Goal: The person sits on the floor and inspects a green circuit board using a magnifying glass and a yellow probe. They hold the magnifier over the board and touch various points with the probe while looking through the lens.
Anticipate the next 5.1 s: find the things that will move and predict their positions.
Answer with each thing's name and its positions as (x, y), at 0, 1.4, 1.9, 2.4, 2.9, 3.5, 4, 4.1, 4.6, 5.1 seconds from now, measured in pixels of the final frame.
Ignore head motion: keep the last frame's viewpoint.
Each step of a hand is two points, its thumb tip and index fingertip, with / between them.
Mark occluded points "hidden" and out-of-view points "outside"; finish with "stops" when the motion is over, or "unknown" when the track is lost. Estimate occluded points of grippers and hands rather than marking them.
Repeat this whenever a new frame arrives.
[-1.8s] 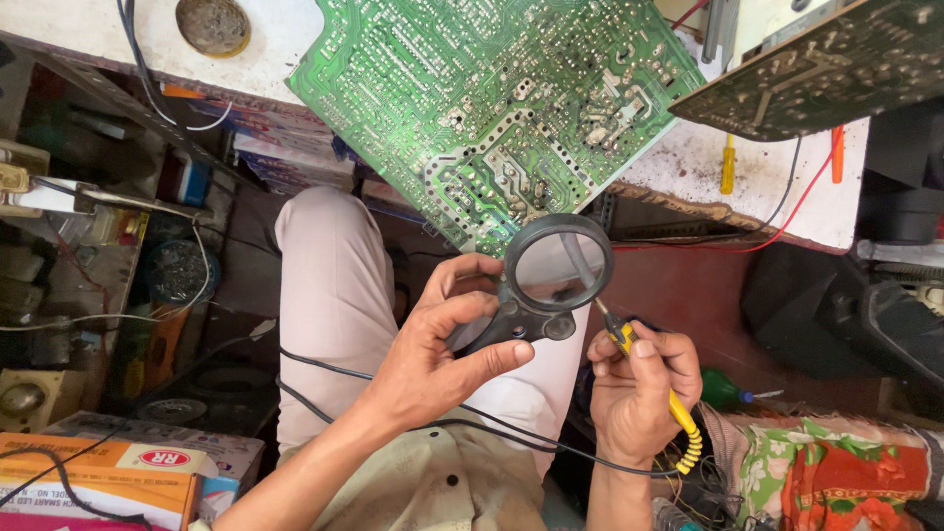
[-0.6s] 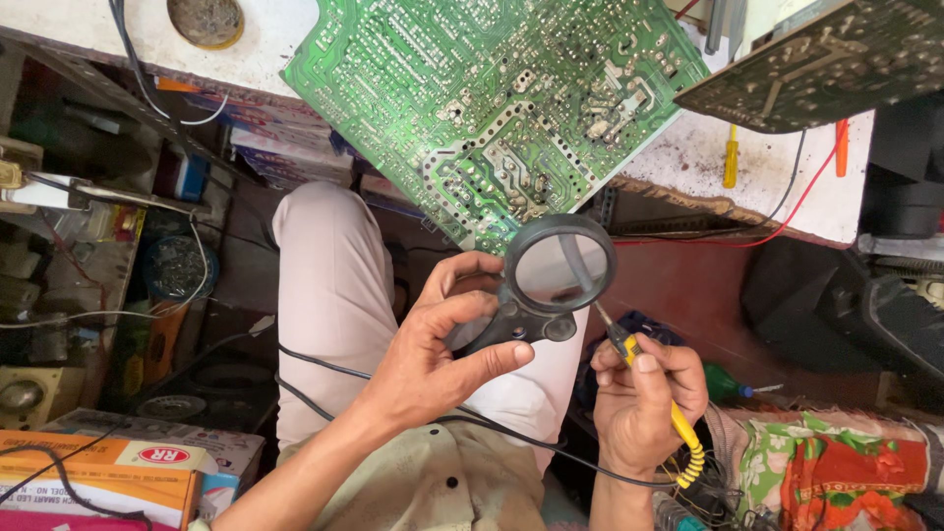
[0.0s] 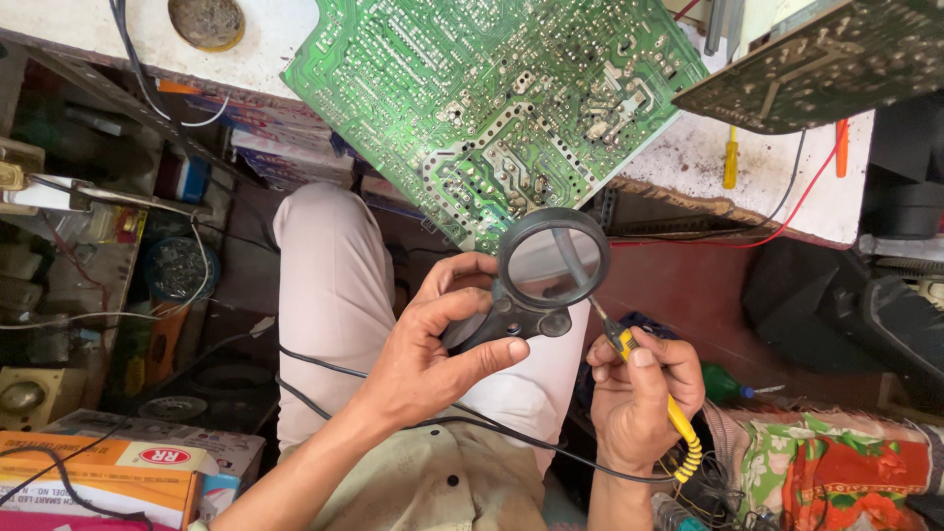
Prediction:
black magnifying glass: (540, 276) (532, 219) (541, 215) (545, 208) (550, 205) (558, 210) (537, 210) (518, 214) (526, 211) (549, 208)
yellow soldering iron probe: (646, 370) (666, 350) (670, 352) (676, 347) (679, 345) (685, 343) (772, 309) (774, 288) (739, 204) (679, 297)
small yellow screwdriver: (730, 159) (730, 159) (730, 159) (730, 159) (730, 159) (730, 159) hidden hidden hidden (613, 234)
left hand: (520, 359)/(514, 323) (513, 300)/(506, 274) (521, 296)/(508, 275) (527, 289)/(514, 265) (529, 286)/(519, 263) (536, 293)/(524, 266) (514, 297)/(502, 268) (502, 301)/(492, 278) (510, 293)/(495, 275) (531, 292)/(517, 266)
right hand: (644, 354)/(641, 341) (671, 332)/(671, 318) (673, 334)/(673, 320) (678, 332)/(678, 318) (684, 329)/(680, 312) (693, 331)/(689, 311) (833, 318)/(793, 261) (788, 267)/(777, 244) (722, 183)/(752, 170) (623, 264)/(683, 275)

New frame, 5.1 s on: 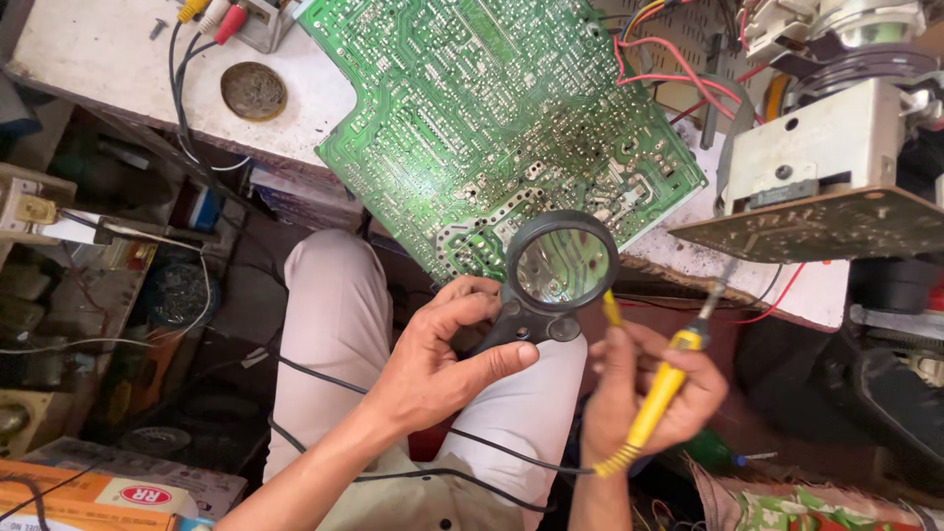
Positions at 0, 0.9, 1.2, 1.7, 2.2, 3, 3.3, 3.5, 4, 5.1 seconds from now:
yellow soldering iron probe: (671, 372) (616, 334) (621, 337) (614, 332) (638, 356) (776, 399) (753, 460) (714, 441) (634, 393) (614, 378)
small yellow screwdriver: (611, 307) (548, 278) (557, 279) (551, 277) (577, 266) (721, 259) stops
right hand: (619, 334)/(675, 351) (566, 312)/(624, 319) (576, 312)/(627, 325) (575, 306)/(619, 315) (603, 317)/(649, 339) (796, 412)/(803, 361) (773, 446)/(750, 407) (699, 419)/(724, 397) (622, 365)/(638, 349) (597, 357)/(613, 335)

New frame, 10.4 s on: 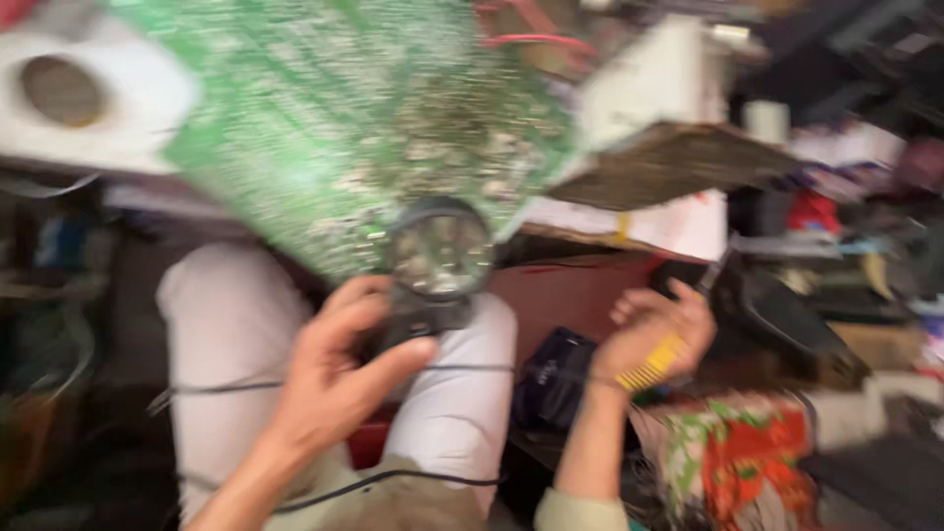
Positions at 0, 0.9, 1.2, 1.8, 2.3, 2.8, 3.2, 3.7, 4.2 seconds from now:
yellow soldering iron probe: (676, 339) (584, 325) (539, 297) (528, 299) (532, 299) (534, 289) (539, 296) (512, 291) (527, 299)
small yellow screwdriver: (622, 226) (506, 279) (456, 254) (443, 266) (445, 262) (451, 253) (454, 264) (429, 261) (442, 266)
left hand: (425, 355)/(413, 330) (440, 342)/(430, 315) (440, 343)/(427, 314) (442, 345)/(416, 324) (444, 346)/(422, 325) (444, 347)/(426, 321) stops
right hand: (685, 301)/(682, 286) (524, 295)/(572, 310) (476, 278)/(524, 288) (470, 294)/(510, 292) (467, 288)/(515, 289) (463, 278)/(514, 286) (468, 289)/(520, 290) (459, 283)/(488, 276) (469, 300)/(507, 295)

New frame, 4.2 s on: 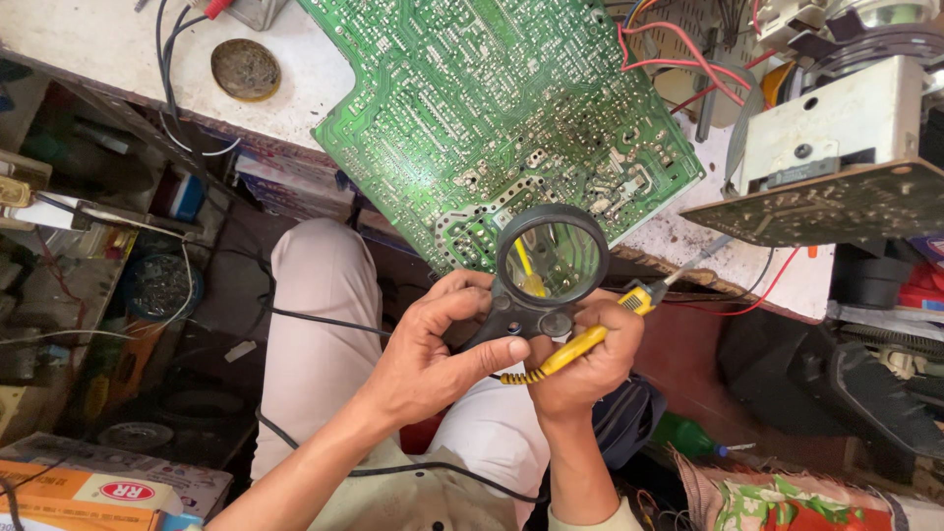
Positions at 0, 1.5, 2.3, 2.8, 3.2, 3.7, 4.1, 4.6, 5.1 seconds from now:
yellow soldering iron probe: (606, 324) (724, 320) (693, 410) (639, 360) (639, 360) (628, 366) stops
small yellow screwdriver: (531, 276) (691, 260) (699, 250) stops
right hand: (546, 315)/(587, 317) (687, 270)/(713, 299) (700, 394)/(699, 385) (640, 340)/(634, 328) (641, 337)/(627, 332) (628, 345)/(619, 340) stops

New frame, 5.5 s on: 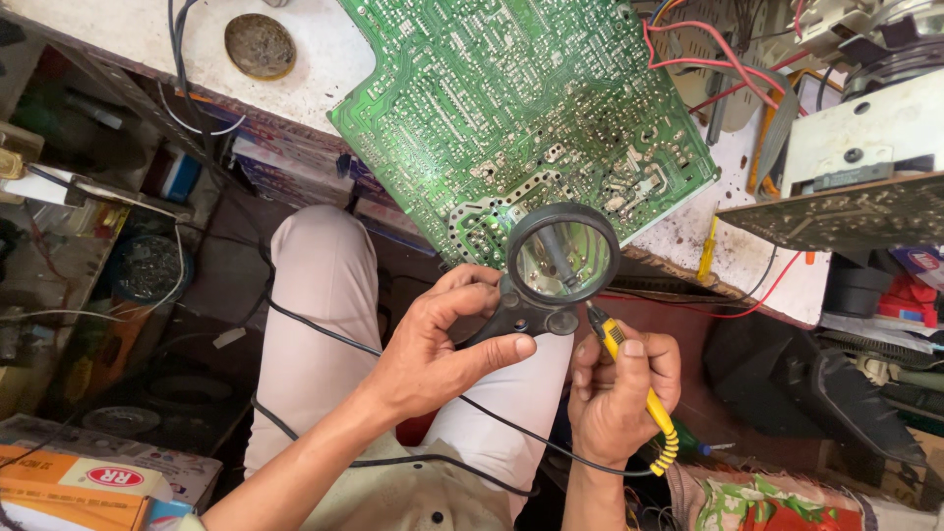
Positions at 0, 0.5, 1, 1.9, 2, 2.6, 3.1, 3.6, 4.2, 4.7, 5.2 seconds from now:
black magnifying glass: (552, 274) (553, 274) (554, 273) (557, 273) (558, 272) (557, 273) (557, 273) (560, 275) (565, 282) stops
yellow soldering iron probe: (631, 366) (639, 367) (641, 366) (641, 363) (646, 362) (641, 363) (641, 363) (663, 372) (663, 388) (658, 394) (638, 388)
right hand: (637, 343)/(622, 340) (647, 347)/(632, 341) (648, 345)/(638, 342) (652, 336)/(639, 335) (653, 337)/(639, 334) (650, 336)/(634, 333) (650, 336)/(634, 333) (673, 349)/(660, 348) (676, 366)/(659, 362) (668, 377)/(656, 358) (641, 371)/(636, 357)

